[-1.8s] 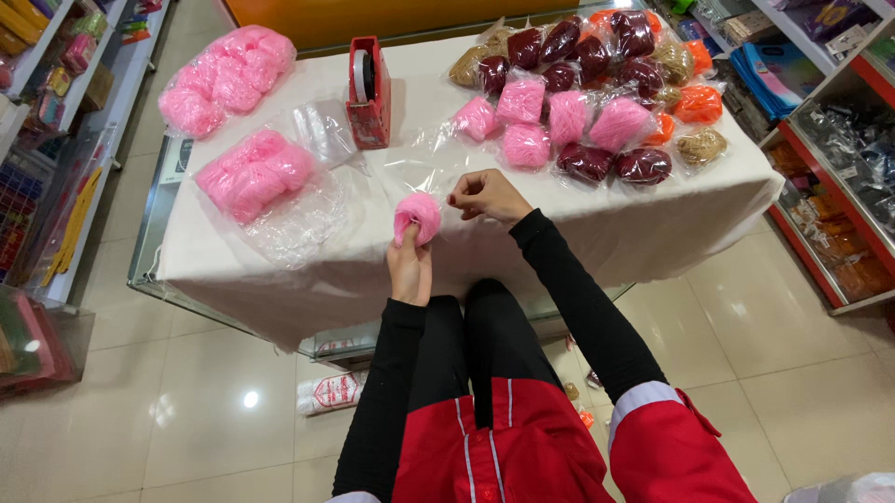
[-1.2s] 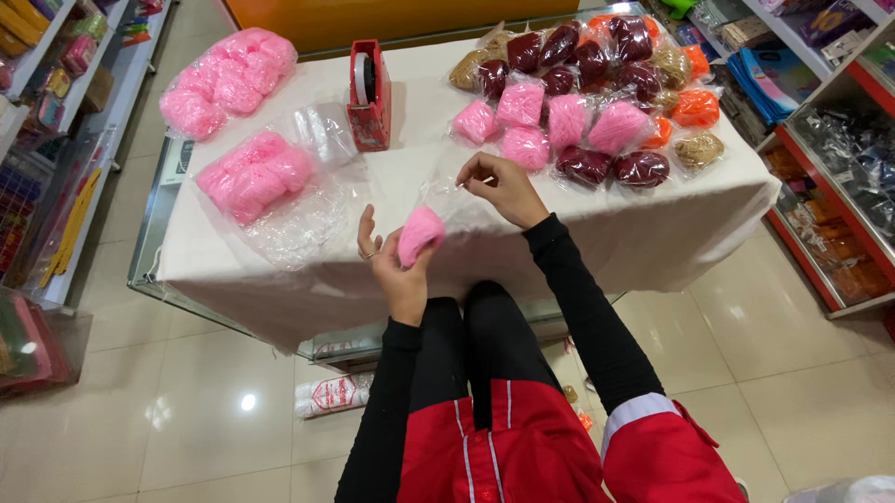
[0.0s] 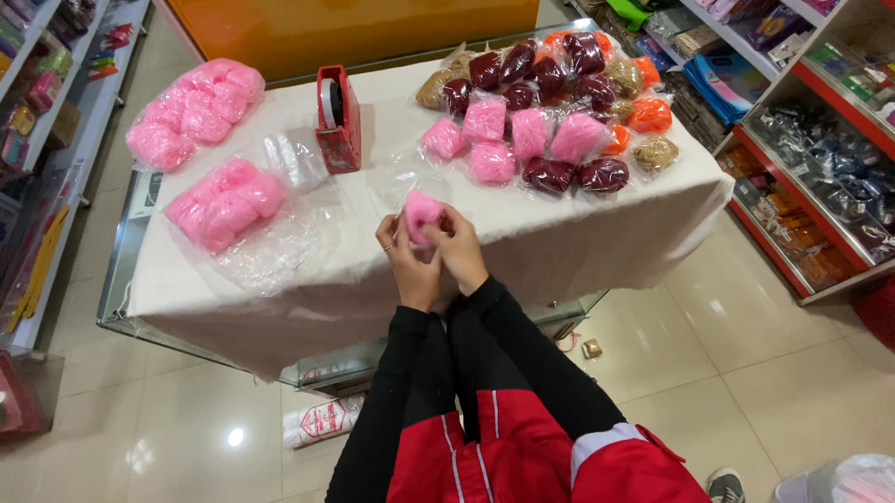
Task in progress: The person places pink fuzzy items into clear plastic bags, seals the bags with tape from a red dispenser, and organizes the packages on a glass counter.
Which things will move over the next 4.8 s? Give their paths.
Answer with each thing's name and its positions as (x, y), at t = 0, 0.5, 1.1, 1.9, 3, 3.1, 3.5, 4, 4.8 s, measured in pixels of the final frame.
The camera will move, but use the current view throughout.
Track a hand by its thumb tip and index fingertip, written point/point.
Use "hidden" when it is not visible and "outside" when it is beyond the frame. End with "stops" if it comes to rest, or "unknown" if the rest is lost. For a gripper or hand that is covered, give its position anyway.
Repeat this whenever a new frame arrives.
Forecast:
pink yarn ball: (422, 215) (453, 188) (407, 216) (406, 215) (409, 204) (401, 203) (393, 203) (392, 209) (376, 206)
small clear plastic bag: (408, 182) (408, 191) (394, 198) (388, 219) (413, 208) (409, 205) (408, 210) stops
left hand: (447, 247)/(407, 215) (414, 240)/(415, 211) (409, 233)/(404, 215) (409, 225)/(406, 217) (456, 201)/(447, 170) (445, 197)/(432, 168) (434, 233)/(446, 211) (436, 231)/(439, 192) (428, 221)/(424, 177)
right hand: (425, 232)/(426, 216) (459, 198)/(455, 184) (414, 227)/(412, 211) (428, 226)/(422, 218) (465, 233)/(462, 224) (465, 230)/(462, 223) stops

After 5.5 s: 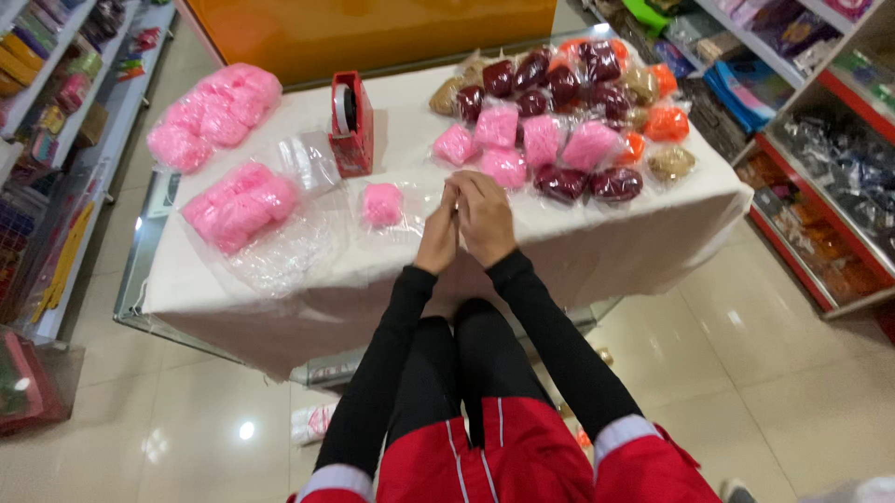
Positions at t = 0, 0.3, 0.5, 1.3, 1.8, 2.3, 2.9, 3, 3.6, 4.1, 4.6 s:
pink yarn ball: (382, 204) (382, 204) (382, 204) (382, 204) (378, 208) (356, 207) stops
small clear plastic bag: (408, 207) (421, 206) (405, 202) (416, 206) (429, 205) (422, 206) (427, 207) (425, 210) (418, 199) (432, 206) (438, 208)
left hand: (458, 224)/(456, 187) (414, 201)/(412, 172) (446, 221)/(456, 190) (432, 250)/(397, 220) (426, 246)/(403, 222) (427, 233)/(422, 206) (425, 231)/(418, 204) (425, 234)/(415, 195) (455, 219)/(447, 188) (424, 209)/(406, 184) (438, 214)/(401, 190)
right hand: (460, 197)/(447, 190) (458, 218)/(454, 196) (459, 221)/(456, 201) (441, 210)/(434, 198) (412, 229)/(405, 220) (436, 215)/(427, 199) (444, 175)/(448, 169) (424, 223)/(422, 205) (439, 205)/(433, 183) (491, 221)/(480, 199) (532, 211)/(533, 199)

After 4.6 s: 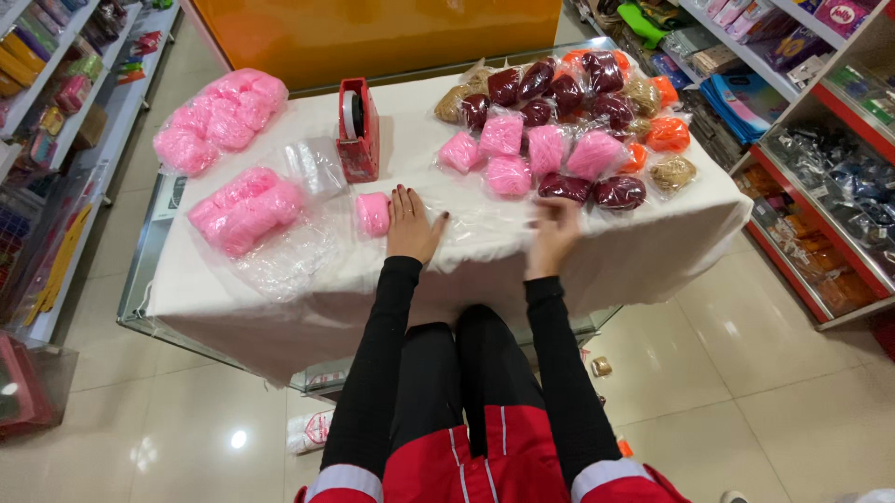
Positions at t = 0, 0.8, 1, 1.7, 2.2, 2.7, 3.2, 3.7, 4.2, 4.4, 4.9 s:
pink yarn ball: (372, 212) (372, 212) (372, 212) (391, 227) (406, 232) (410, 229) (412, 233) (413, 236) (409, 232) stops
small clear plastic bag: (447, 217) (420, 210) (430, 216) (436, 216) (451, 226) (443, 226) (432, 230) (456, 223) stops
left hand: (447, 222)/(411, 199) (440, 234)/(453, 199) (424, 263)/(408, 235) (384, 252)/(390, 250) (391, 239)/(393, 239) (388, 237)/(393, 237) (416, 233)/(416, 218) (413, 229)/(416, 214) (415, 234)/(411, 212) (418, 237)/(410, 206) (413, 234)/(403, 209)
right hand: (542, 220)/(544, 208) (445, 229)/(448, 202) (455, 245)/(454, 228) (502, 221)/(495, 219) (520, 212)/(517, 207) (420, 233)/(419, 221) (429, 241)/(438, 228) (533, 210)/(534, 200) (485, 245)/(483, 221) (493, 216)/(485, 201) (514, 214)/(515, 204)

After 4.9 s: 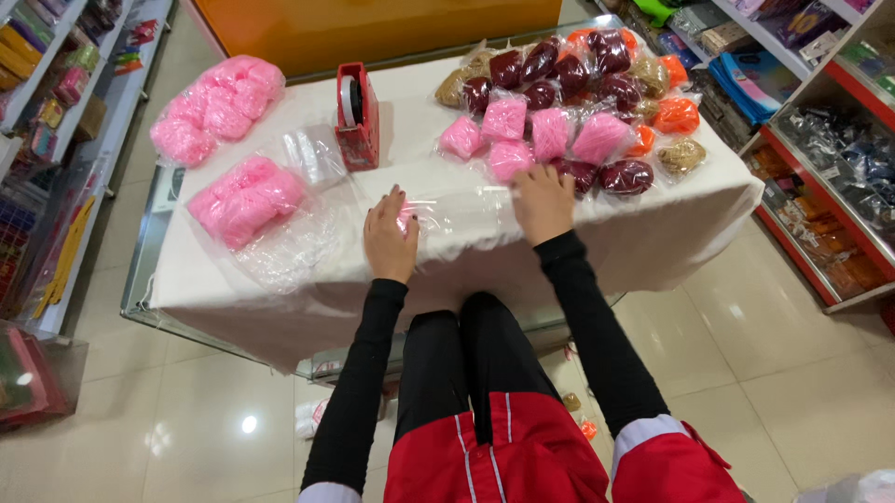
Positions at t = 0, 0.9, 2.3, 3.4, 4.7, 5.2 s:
small clear plastic bag: (452, 214) (434, 220) (435, 220) (435, 216) (452, 214) (442, 220)
left hand: (413, 224)/(402, 199) (397, 226)/(393, 215) (404, 227)/(379, 207) (411, 220)/(402, 216) stops
right hand: (516, 202)/(516, 192) (452, 223)/(449, 208) (447, 221)/(450, 221) (445, 217)/(440, 207) (512, 216)/(517, 189) (439, 220)/(436, 200)

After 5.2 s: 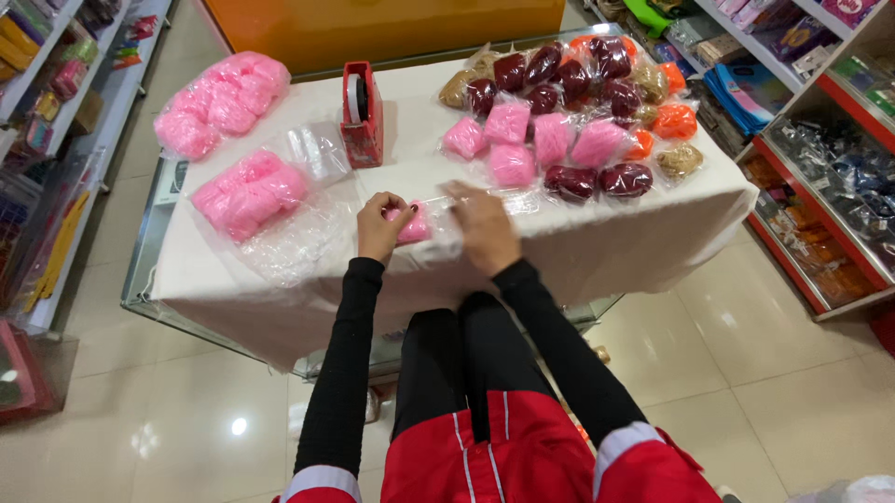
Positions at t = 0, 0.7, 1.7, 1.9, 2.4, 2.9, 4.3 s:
left hand: (416, 218)/(408, 216) (396, 213)/(371, 193) (390, 220)/(379, 196) (393, 223)/(380, 200) (403, 214)/(391, 198) (400, 211)/(382, 192) (397, 221)/(374, 194)
right hand: (444, 216)/(441, 196) (346, 130)/(364, 129) (346, 140)/(349, 153) (348, 146)/(350, 152) (377, 133)/(376, 134) (406, 199)/(409, 171) (419, 218)/(438, 198)

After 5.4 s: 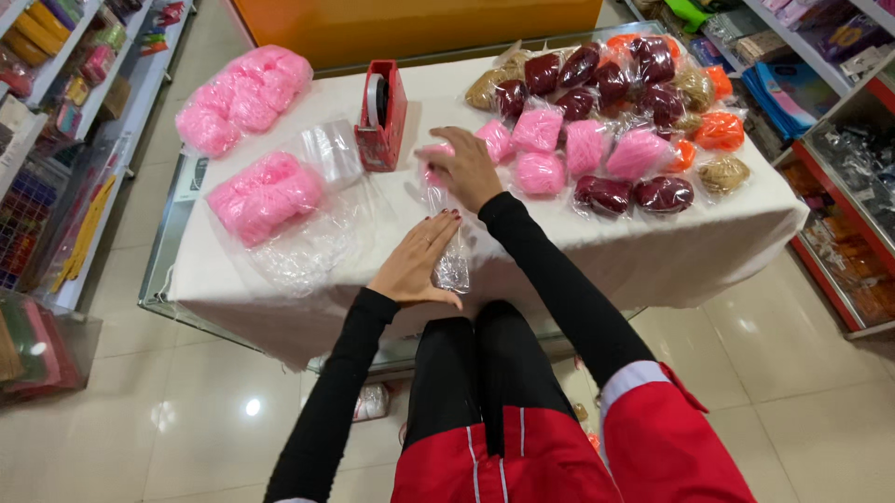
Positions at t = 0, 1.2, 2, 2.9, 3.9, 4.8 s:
pink yarn ball: (438, 163) (445, 168) (445, 168) (446, 173) (450, 177) (452, 180)
small clear plastic bag: (446, 219) (447, 198) (447, 193) (450, 190) stops
left hand: (465, 316)/(460, 227) (441, 239)/(440, 235) (447, 245)/(447, 234) (458, 247)/(446, 229) (459, 221)/(449, 217) (459, 226)/(453, 228)
right hand: (430, 176)/(422, 165) (462, 239)/(462, 217) (466, 228)/(466, 226) (472, 225)/(474, 220) (473, 218)/(471, 213) (474, 227)/(475, 220)

